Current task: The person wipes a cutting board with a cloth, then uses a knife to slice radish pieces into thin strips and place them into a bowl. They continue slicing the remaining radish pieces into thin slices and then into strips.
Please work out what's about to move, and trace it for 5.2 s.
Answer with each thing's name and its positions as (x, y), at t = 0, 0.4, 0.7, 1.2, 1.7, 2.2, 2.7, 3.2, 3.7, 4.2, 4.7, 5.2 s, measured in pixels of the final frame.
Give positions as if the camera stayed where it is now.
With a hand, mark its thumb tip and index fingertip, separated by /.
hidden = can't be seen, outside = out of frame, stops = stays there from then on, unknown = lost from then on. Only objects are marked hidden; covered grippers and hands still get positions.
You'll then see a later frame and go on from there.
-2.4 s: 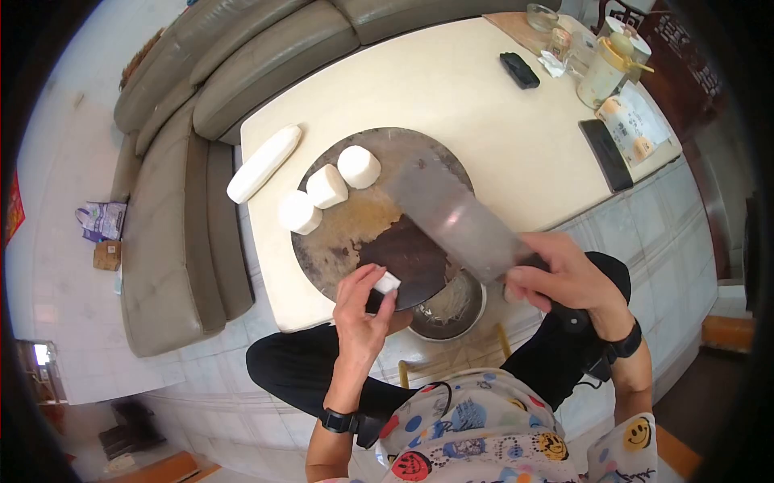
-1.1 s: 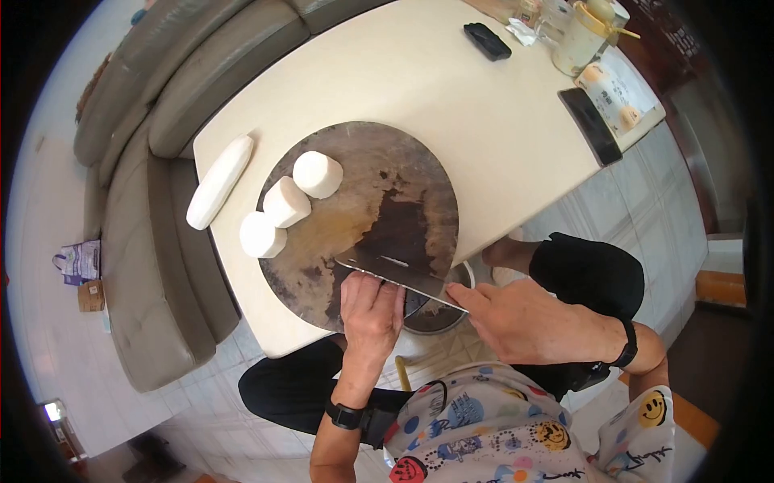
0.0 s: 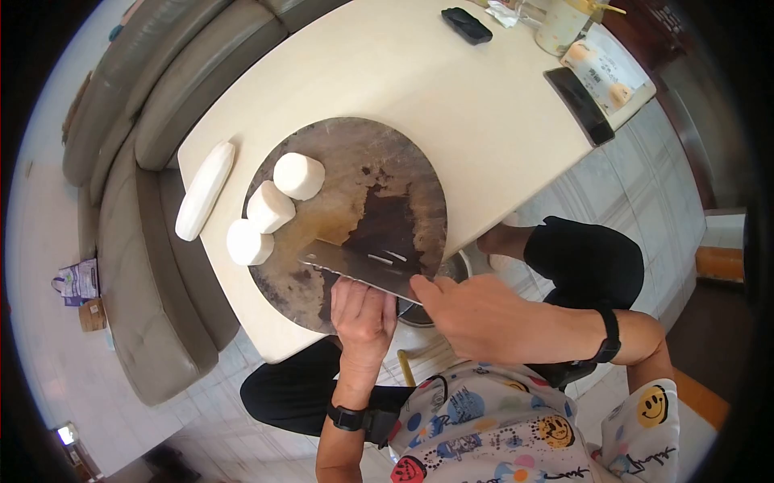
steel cleaver with black handle: (373, 270) (384, 276) (388, 279) (377, 276) (374, 271) (374, 271) (378, 278) (382, 280) (382, 267) (389, 265) stops
small white radish piece: hidden hidden hidden hidden hidden hidden hidden hidden (375, 294) (370, 280) stops
left hand: (388, 290)/(384, 281) (388, 290)/(383, 282) (387, 291)/(383, 281) (388, 290)/(384, 281) (389, 290)/(385, 281) (388, 292)/(384, 283) (389, 290)/(385, 285) (388, 289)/(385, 283) (386, 294)/(374, 285) (384, 298)/(366, 282) (378, 301)/(354, 275) (365, 300)/(363, 271)
right hand: (456, 327)/(439, 299) (468, 331)/(451, 303) (474, 335)/(442, 292) (460, 331)/(444, 304) (448, 325)/(435, 299) (449, 325)/(434, 297) (445, 325)/(425, 291) (460, 327)/(451, 305) (443, 319)/(431, 296) (444, 311)/(438, 293) stops

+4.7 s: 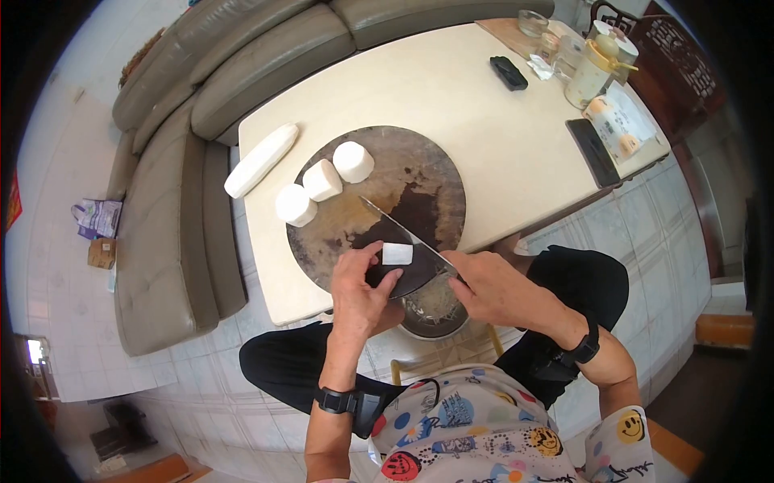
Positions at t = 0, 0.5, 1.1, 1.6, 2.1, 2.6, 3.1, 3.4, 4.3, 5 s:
steel cleaver with black handle: (414, 238) (413, 235) (414, 245) (404, 249) (401, 250) (399, 252) (398, 256) (387, 241) (392, 259) (385, 250)
small white radish piece: (397, 254) (398, 254) (408, 243) (412, 244) (411, 246) (409, 246) (409, 248) (402, 244) stops
left hand: (395, 275)/(381, 247) (385, 271)/(391, 242) (409, 269)/(412, 255) (407, 273)/(407, 262) (406, 275)/(406, 263) (407, 276)/(408, 263) (408, 275)/(406, 263) stops
right hand: (453, 283)/(448, 266) (453, 282)/(448, 264) (459, 290)/(445, 264) (459, 309)/(447, 275) (457, 306)/(451, 281) (457, 310)/(449, 284) (456, 310)/(445, 286) (436, 288)/(428, 266) (441, 304)/(429, 276) (433, 295)/(421, 266)

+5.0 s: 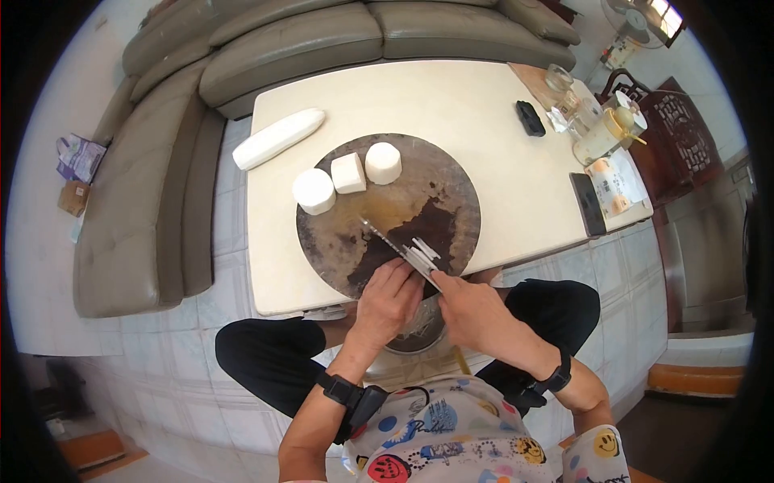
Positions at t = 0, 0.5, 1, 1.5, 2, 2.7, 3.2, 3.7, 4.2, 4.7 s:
steel cleaver with black handle: (406, 255) (406, 256) (403, 260) (400, 259) (406, 267) (415, 257) (414, 263) (419, 265) (446, 239) (453, 242)
small white radish piece: (421, 256) (420, 256) (422, 257) (422, 257) (423, 259) (423, 257) (424, 257) (426, 257) (419, 266) (411, 275)
left hand: (417, 289)/(420, 275) (416, 289)/(418, 274) (416, 290)/(418, 275) (414, 292)/(417, 277) (415, 291)/(416, 277) (417, 287)/(418, 277) (416, 287)/(416, 279) (414, 285)/(417, 277) (386, 255)/(387, 244) (400, 256)/(407, 243)
right hand: (445, 306)/(440, 277) (443, 305)/(440, 282) (446, 311)/(440, 283) (441, 311)/(433, 282) (447, 317)/(438, 291) (452, 304)/(445, 284) (450, 307)/(440, 285) (460, 312)/(452, 293) (474, 281)/(472, 289) (483, 286)/(484, 297)

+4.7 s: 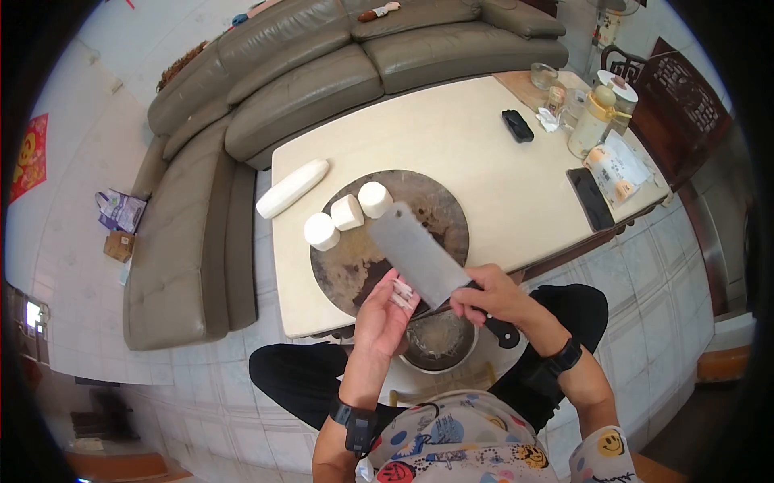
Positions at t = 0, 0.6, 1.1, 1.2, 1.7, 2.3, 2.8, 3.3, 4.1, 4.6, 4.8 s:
steel cleaver with black handle: (423, 260) (439, 295) (421, 340) (420, 340) (438, 318) (499, 228) (506, 222) (552, 217) (550, 222) (548, 217) (544, 208)
small white radish piece: (403, 293) (385, 342) (388, 341) (388, 342) (409, 346) hidden hidden hidden hidden hidden hidden
left hand: (389, 278)/(398, 266) (366, 328)/(380, 323) (381, 329)/(385, 319) (384, 331)/(385, 320) (405, 336)/(402, 328) (413, 329)/(416, 324) (409, 331)/(413, 324) (424, 350)/(433, 341) (435, 349)/(444, 340) (430, 340)/(430, 335) (438, 337)/(444, 331)
right hand: (456, 296)/(460, 307) (476, 322)/(482, 331) (461, 370)/(459, 368) (462, 371)/(454, 363) (478, 365)/(467, 351) (523, 272)/(526, 282) (523, 269)/(525, 281) (562, 254)/(556, 260) (561, 256)/(555, 256) (556, 248)/(555, 261) (551, 249)/(549, 261)

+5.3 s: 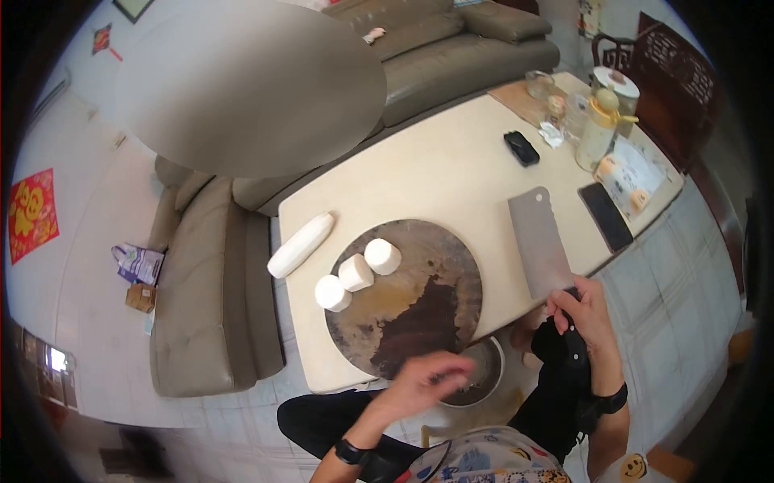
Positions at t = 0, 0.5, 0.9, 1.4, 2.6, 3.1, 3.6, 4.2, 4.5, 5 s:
steel cleaver with black handle: (542, 248) (534, 256) (418, 333) (400, 325) (398, 344) (410, 363) (410, 360) (420, 362) stops
round white radish chunk: (333, 293) (333, 291) (376, 329) (374, 335) (386, 340) (399, 344) stops
left hand: (462, 383)/(470, 368) (352, 303)/(315, 277) (406, 334)/(355, 311) (409, 338)/(353, 315) (408, 353)/(371, 330) (404, 297)/(385, 258) (421, 301)/(405, 264) (422, 301)/(405, 267) (430, 311)/(412, 274) (430, 308)/(415, 276)
right hand: (555, 291)/(554, 303) (551, 305)/(542, 301) (462, 382)/(455, 365) (434, 369)/(429, 346) (434, 386)/(427, 362) (437, 394)/(436, 379) (437, 399)/(435, 379) (441, 403)/(434, 369) (441, 397)/(438, 370) (445, 395)/(447, 379)

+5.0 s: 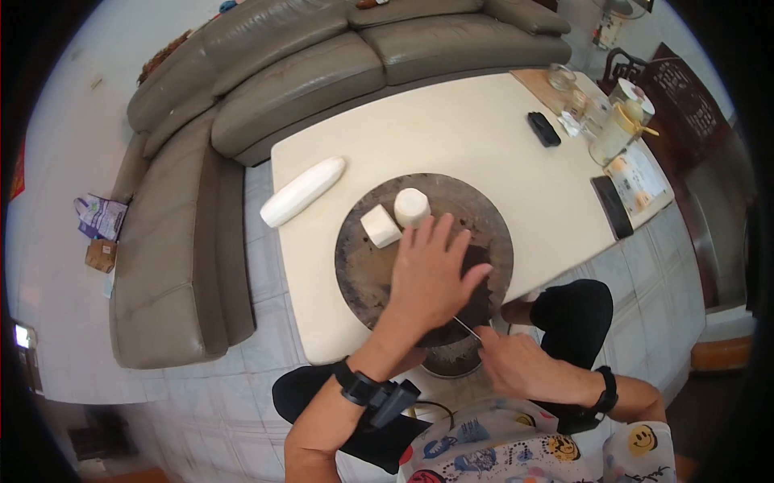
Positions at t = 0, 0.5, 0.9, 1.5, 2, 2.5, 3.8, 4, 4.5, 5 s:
steel cleaver with black handle: (464, 326) (457, 317) (473, 272) (503, 237) (529, 219) (521, 226) (466, 323) (463, 324) (457, 332) (461, 269)
round white radish chunk: (444, 306) (444, 306) (430, 309) (443, 285) (472, 237) stops
round white radish chunk: (380, 226) (380, 226) (380, 226) (380, 226) (380, 226) (381, 238) (448, 312) stops
left hand: (484, 267)/(466, 232) (470, 258)/(465, 223) (452, 322)/(413, 277) (458, 298)/(432, 250) (473, 261)/(457, 207) (392, 255)/(365, 224) (486, 246)/(471, 205) (488, 253)/(468, 214) (471, 276)/(451, 243) (432, 301)/(388, 257)
right hand: (488, 361)/(491, 344) (486, 352)/(487, 338) (509, 312)/(513, 303) (526, 284)/(523, 289) (540, 264)/(540, 270) (531, 273)/(523, 270) (498, 362)/(500, 347) (498, 366)/(499, 350) (491, 373)/(487, 349) (498, 308)/(494, 305)

